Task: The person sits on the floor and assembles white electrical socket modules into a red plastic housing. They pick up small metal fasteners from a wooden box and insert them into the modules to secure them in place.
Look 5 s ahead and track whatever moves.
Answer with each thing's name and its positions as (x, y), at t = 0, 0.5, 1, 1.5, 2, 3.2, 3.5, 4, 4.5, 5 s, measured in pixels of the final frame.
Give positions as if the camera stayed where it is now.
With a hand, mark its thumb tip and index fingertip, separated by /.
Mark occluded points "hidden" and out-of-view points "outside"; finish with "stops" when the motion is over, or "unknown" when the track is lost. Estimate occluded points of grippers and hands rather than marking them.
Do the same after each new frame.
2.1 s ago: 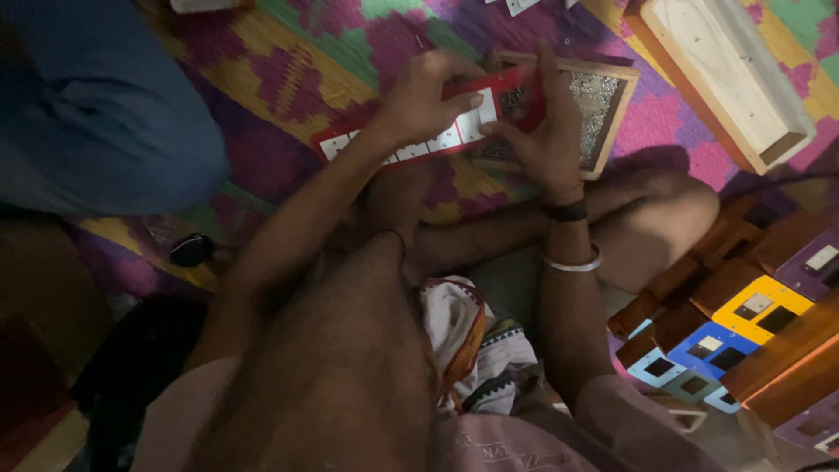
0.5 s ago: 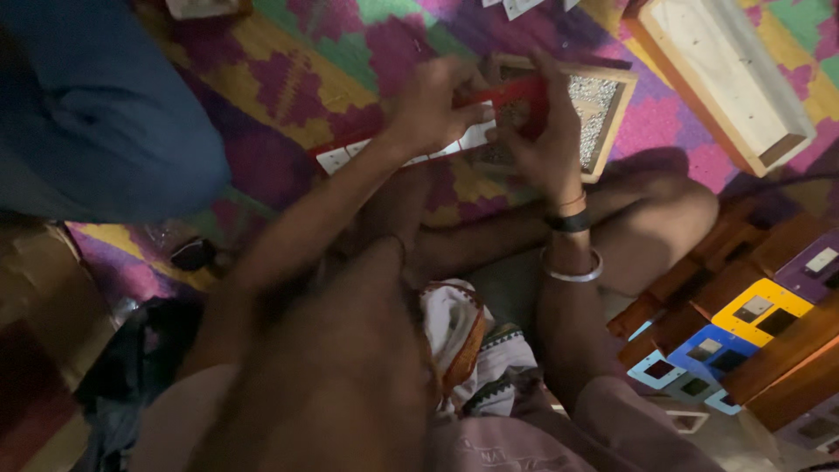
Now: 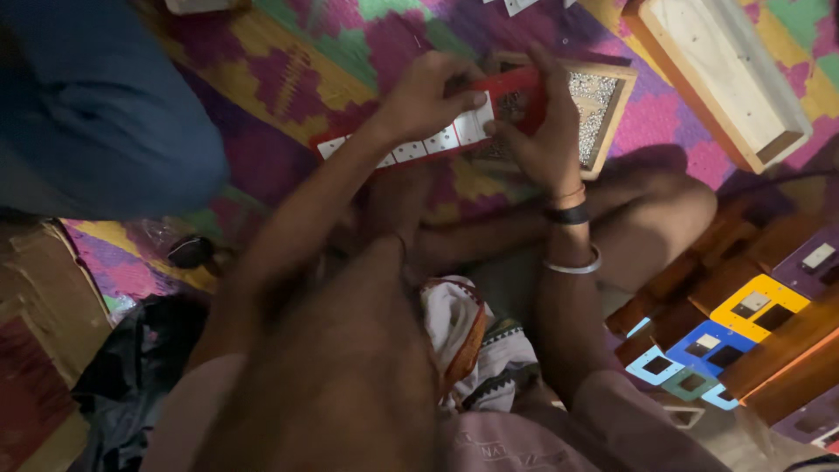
red switchboard panel with white sockets: (430, 128) (443, 116) (421, 79) (432, 91) (437, 95) (441, 93) (433, 91) (438, 101) stops
left hand: (481, 101)/(479, 86) (452, 144)/(457, 67) (436, 128)/(411, 23) (442, 138)/(423, 39) (447, 143)/(424, 48) (455, 136)/(423, 49) (445, 132)/(413, 46) (449, 142)/(427, 54) stops
right hand: (489, 129)/(537, 45) (515, 112)/(553, 41) (509, 134)/(513, 117) (517, 117)/(530, 121) (503, 114)/(496, 103) (516, 114)/(517, 103) (498, 123)/(498, 101) (513, 126)/(511, 112) (510, 122)/(515, 112) (506, 114)/(499, 104)

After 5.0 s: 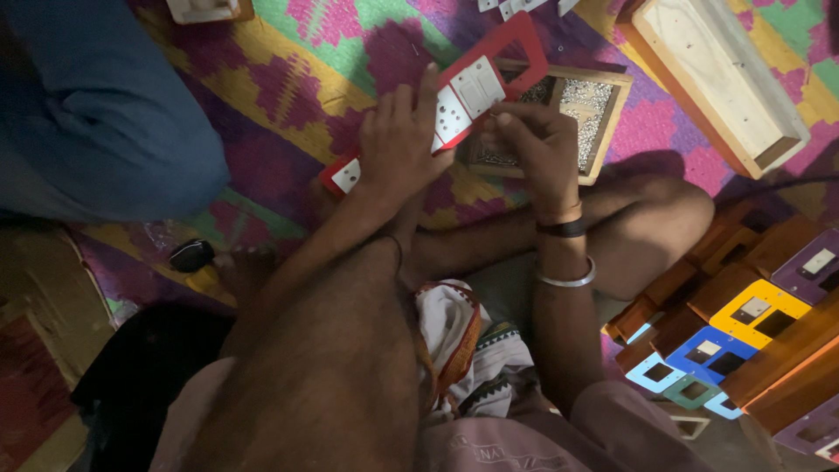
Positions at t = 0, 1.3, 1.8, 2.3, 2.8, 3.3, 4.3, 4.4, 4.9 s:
red switchboard panel with white sockets: (438, 110) (443, 110) (438, 104) (440, 113) (444, 125) (447, 127) (443, 123) (448, 126) (452, 129)
left hand: (446, 151)/(428, 63) (453, 156)/(435, 67) (448, 144)/(426, 54) (451, 156)/(437, 66) (459, 155)/(448, 72) (461, 156)/(459, 77) (455, 162)/(446, 78) (457, 162)/(447, 78) (473, 99)/(462, 88)
right hand: (505, 121)/(498, 111) (487, 115)/(507, 113) (495, 142)/(495, 128) (508, 128)/(512, 123) (498, 108)/(493, 99) (490, 103)/(499, 97) (548, 80)/(591, 49) (557, 80)/(561, 72) (552, 77)/(542, 74)

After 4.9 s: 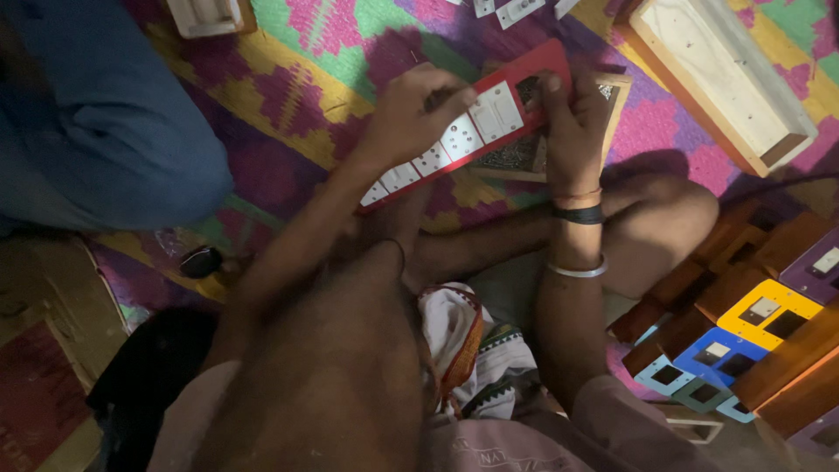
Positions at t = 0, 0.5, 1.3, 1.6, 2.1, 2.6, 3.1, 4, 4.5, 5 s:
red switchboard panel with white sockets: (454, 132) (452, 136) (447, 137) (449, 137) (462, 114) (413, 100) (427, 121) (438, 130) stops
left hand: (473, 102)/(462, 92) (476, 114)/(468, 95) (473, 108)/(468, 91) (469, 107)/(468, 90) (456, 167)/(530, 122) (415, 126)/(441, 25) (404, 128)/(469, 138) (423, 137)/(461, 126) (424, 136)/(461, 122) (424, 133)/(463, 110)
right hand: (551, 78)/(542, 75) (546, 83)/(539, 72) (544, 83)/(537, 71) (544, 82)/(534, 83) (575, 60)/(563, 66) (593, 118)/(598, 110) (556, 143)/(550, 131) (508, 94)/(504, 91) (508, 94)/(501, 92) (497, 91)/(504, 90)

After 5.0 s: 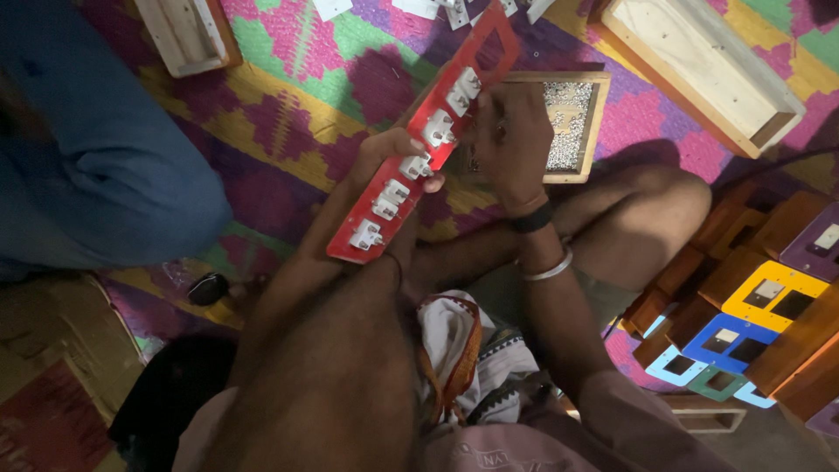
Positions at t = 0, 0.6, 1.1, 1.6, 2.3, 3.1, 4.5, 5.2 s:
left hand: (415, 145)/(452, 118) (417, 146)/(448, 127) (415, 150)/(452, 109) (414, 146)/(454, 118) (398, 129)/(438, 119) (406, 136)/(448, 122) (423, 143)/(447, 89) (426, 144)/(447, 93)
right hand: (483, 97)/(489, 96) (481, 103)/(487, 96) (484, 98)/(489, 106) (495, 96)/(498, 92) (514, 107)/(501, 85) (546, 144)/(546, 124) (478, 111)/(479, 111) (473, 120)/(481, 114)

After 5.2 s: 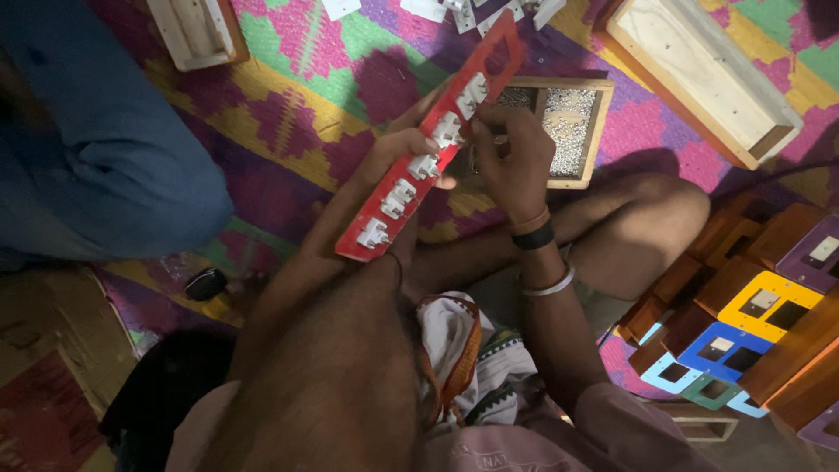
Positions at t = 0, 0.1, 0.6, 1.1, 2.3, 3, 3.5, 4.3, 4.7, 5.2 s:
red switchboard panel with white sockets: (434, 140) (434, 141) (432, 141) (433, 143) (438, 145) (418, 130) (421, 129) (425, 129) (428, 139) (435, 146)
left hand: (429, 146)/(450, 97) (429, 146)/(452, 95) (427, 145)/(450, 90) (429, 146)/(452, 99) (432, 150)/(450, 98) (403, 131)/(440, 131) (406, 119)/(452, 130) (409, 127)/(444, 116) (423, 143)/(448, 89) (427, 155)/(460, 79)
right hand: (476, 124)/(484, 118) (477, 121)/(483, 118) (483, 124)/(484, 115) (486, 128)/(485, 123) (485, 110)/(478, 131) (494, 125)/(468, 125) (510, 127)/(480, 109) (512, 116)/(485, 130) (547, 147)/(543, 130) (548, 150)/(546, 137)

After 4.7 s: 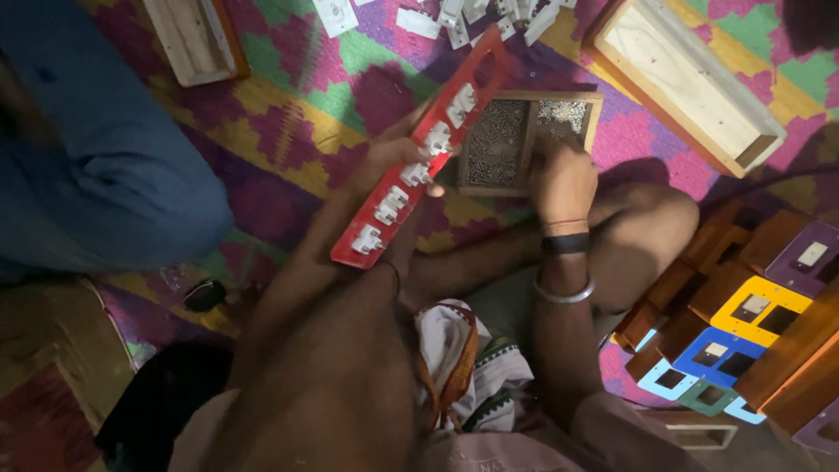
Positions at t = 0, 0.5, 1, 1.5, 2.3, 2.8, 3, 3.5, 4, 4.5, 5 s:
red switchboard panel with white sockets: (425, 151) (431, 157) (441, 168) (446, 173) (435, 179) (442, 178) (442, 175) (441, 166) (442, 165) stops
left hand: (420, 154)/(443, 102) (423, 166)/(455, 93) (439, 179)/(472, 102) (447, 187)/(489, 105) (436, 184)/(472, 113) (442, 187)/(488, 115) (439, 185)/(476, 119) (443, 172)/(462, 118) (446, 171)/(464, 119) (454, 173)/(472, 125) (454, 175)/(474, 129)
right hand: (541, 157)/(536, 141) (542, 160)/(539, 148) (521, 131)/(520, 127) (509, 117)/(506, 115) (491, 110)/(494, 118) (501, 111)/(514, 109) (504, 112)/(519, 106) (538, 168)/(540, 154) (534, 162)/(537, 157) (508, 143)/(513, 136) (492, 137)/(497, 130)

